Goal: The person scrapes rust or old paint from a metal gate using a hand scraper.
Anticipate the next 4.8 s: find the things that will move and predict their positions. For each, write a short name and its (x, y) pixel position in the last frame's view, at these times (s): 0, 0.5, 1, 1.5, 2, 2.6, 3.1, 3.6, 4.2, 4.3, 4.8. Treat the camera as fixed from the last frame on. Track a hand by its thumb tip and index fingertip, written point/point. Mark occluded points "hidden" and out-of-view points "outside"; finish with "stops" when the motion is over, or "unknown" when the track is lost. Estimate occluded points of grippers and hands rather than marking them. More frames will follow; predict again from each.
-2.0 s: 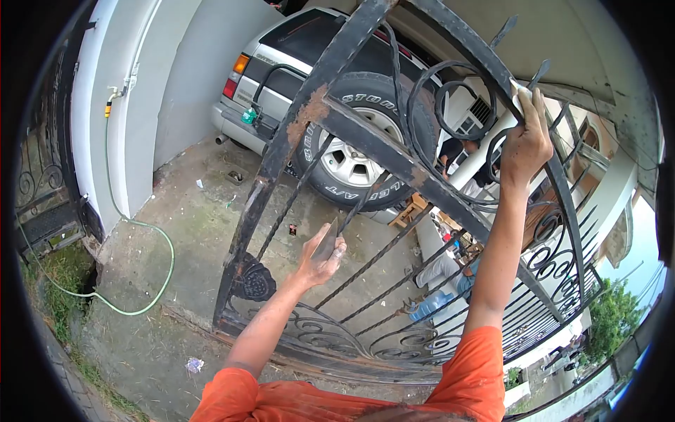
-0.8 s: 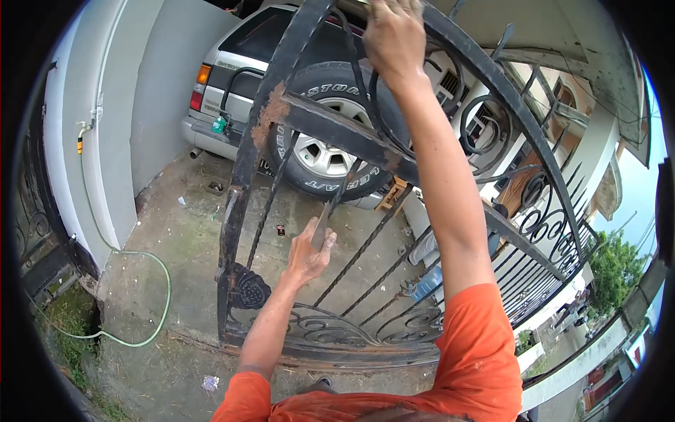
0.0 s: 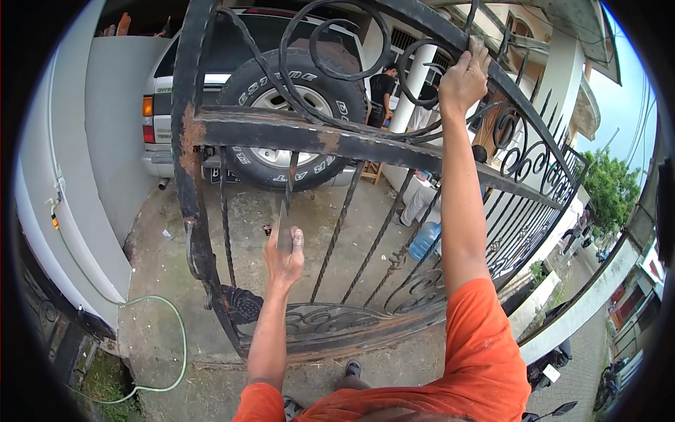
folded whitish piece of sandpaper: (476, 43) (455, 25) (378, 11) (272, 18) (172, 54) (187, 144) (194, 2) (160, 131) (172, 169) (189, 220) (166, 135)
left hand: (294, 230)/(294, 244) (295, 230)/(294, 243) (296, 229)/(296, 233) stops
right hand: (458, 45)/(460, 30) (423, 26)/(424, 11) outside (201, 10)/outside (201, 70)/(177, 62) (210, 139)/(181, 132) (199, 31)/(176, 22) (185, 128)/(163, 128) (198, 182)/(171, 186) (201, 199)/(177, 205) (184, 104)/(154, 110)

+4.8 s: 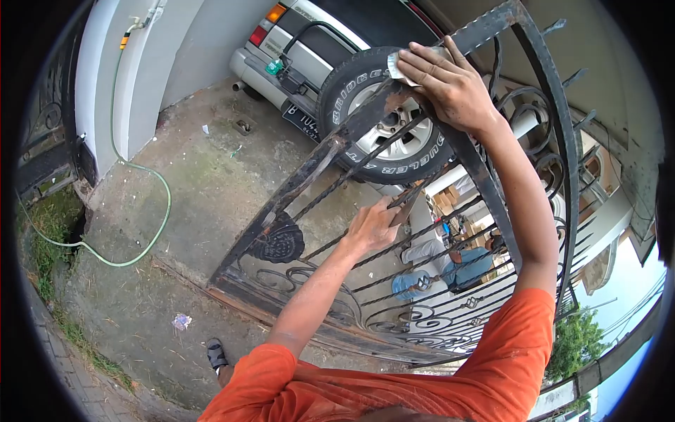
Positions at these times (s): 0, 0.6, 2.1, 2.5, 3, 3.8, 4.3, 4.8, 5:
metal scraper with wooden handle: (399, 213) (390, 211) (375, 210) (370, 205) (362, 205) (369, 216) (351, 200) (375, 211) (378, 230)
folded whitish piece of sandpaper: (401, 68) hidden hidden hidden hidden (572, 272) hidden hidden hidden
left hand: (403, 214)/(398, 215) (403, 215)/(397, 216) (394, 209)/(378, 219) (383, 200)/(372, 213) (373, 196)/(363, 207) (382, 204)/(372, 209) (363, 192)/(358, 197) (389, 209)/(383, 211) (398, 227)/(392, 211)
right hand: (437, 66)/(415, 44) (499, 19)/(504, 1) (575, 216)/(583, 210) (572, 246)/(578, 242) (569, 255)/(575, 250) (570, 268)/(575, 262) (567, 256)/(573, 250) (575, 229)/(577, 223) (576, 191)/(580, 186)

